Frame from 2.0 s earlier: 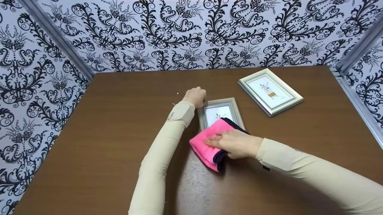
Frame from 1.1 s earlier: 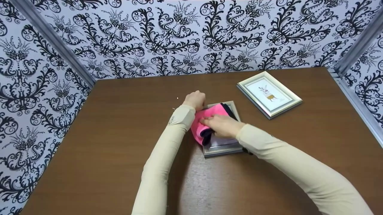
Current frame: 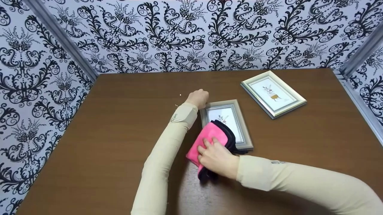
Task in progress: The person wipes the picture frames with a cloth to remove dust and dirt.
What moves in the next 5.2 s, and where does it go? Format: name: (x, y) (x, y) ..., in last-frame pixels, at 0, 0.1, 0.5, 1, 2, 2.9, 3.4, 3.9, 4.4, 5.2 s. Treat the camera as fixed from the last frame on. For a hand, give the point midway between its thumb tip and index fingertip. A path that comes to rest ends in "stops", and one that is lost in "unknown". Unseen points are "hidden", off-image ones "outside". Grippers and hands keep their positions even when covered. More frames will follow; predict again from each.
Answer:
pink cloth with black trim: (211, 146) (210, 144) (209, 126) (210, 134) (209, 134) (210, 130) (212, 149) (208, 141) (208, 111) (208, 117)
left hand: (207, 105) (207, 105) (206, 105) (206, 104) (205, 105) (206, 105) (208, 105) (206, 107) (201, 144) (213, 152)
right hand: (204, 159) (202, 155) (200, 137) (201, 143) (203, 144) (203, 141) (205, 160) (208, 150) (207, 118) (206, 125)

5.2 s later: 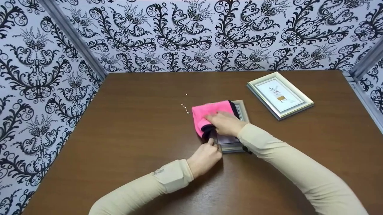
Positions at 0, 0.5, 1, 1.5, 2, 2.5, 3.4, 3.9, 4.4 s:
pink cloth with black trim: (213, 117) (213, 106) (214, 115) (218, 106) (222, 103) (215, 110) (211, 116) (235, 109) (270, 99)
gray picture frame: (230, 126) (230, 127) (232, 127) (231, 130) (232, 133) (232, 134) (232, 133) (230, 128) (222, 114)
left hand: (218, 152) (214, 153) (216, 151) (212, 153) (212, 152) (213, 153) (213, 154) (212, 150) (205, 132)
right hand: (211, 124) (211, 112) (215, 123) (215, 112) (219, 111) (216, 120) (213, 125) (247, 106) (281, 96)

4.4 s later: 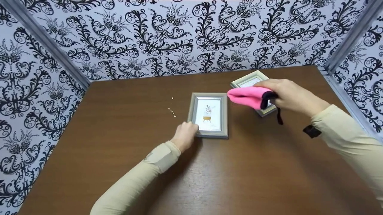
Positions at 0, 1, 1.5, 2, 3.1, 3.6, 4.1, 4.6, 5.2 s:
pink cloth with black trim: (251, 97) (263, 101) (269, 93) (281, 86) (307, 78) (289, 81) (264, 87) (240, 99) (231, 100)
gray picture frame: (208, 115) (172, 96) (165, 97) stops
cream-gold picture frame: (259, 92) (259, 92) (259, 92) (259, 92) (250, 96) (241, 110) (233, 123) (234, 128) (234, 128)
left hand: (192, 134) (164, 111) (181, 104) (247, 106) (248, 112) (233, 129) (224, 144) (225, 151) (225, 151)
right hand: (261, 93) (275, 98) (281, 91) (292, 85) (319, 81) (297, 83) (275, 88) (250, 101) (229, 108)

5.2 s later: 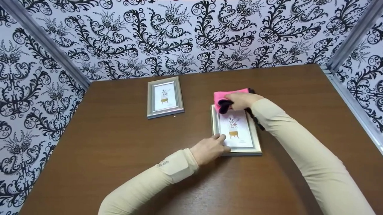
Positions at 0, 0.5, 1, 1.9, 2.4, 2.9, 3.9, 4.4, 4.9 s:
pink cloth with black trim: (232, 100) (215, 100) (243, 98) (212, 100) (231, 98) (250, 100) (225, 107) (248, 107) (220, 107)
right hand: (230, 108) (219, 107) (241, 106) (214, 107) (233, 106) (244, 111) (228, 115) (246, 114) (221, 118)

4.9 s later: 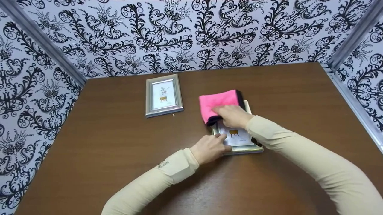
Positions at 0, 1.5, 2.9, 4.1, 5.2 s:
pink cloth with black trim: (221, 106) (256, 130) (250, 116) (257, 121) (263, 132)
right hand: (221, 117) (261, 141) (254, 126) (256, 123) (261, 143)

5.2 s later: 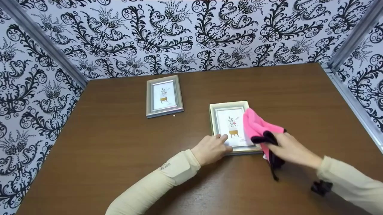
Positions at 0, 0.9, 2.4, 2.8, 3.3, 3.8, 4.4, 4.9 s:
pink cloth with black trim: (263, 133) (249, 105) (221, 112) (240, 110) (250, 115) (224, 117) (232, 119) (252, 121)
right hand: (261, 144) (249, 108) (223, 121) (241, 120) (243, 128) (223, 128) (232, 131) (246, 133)

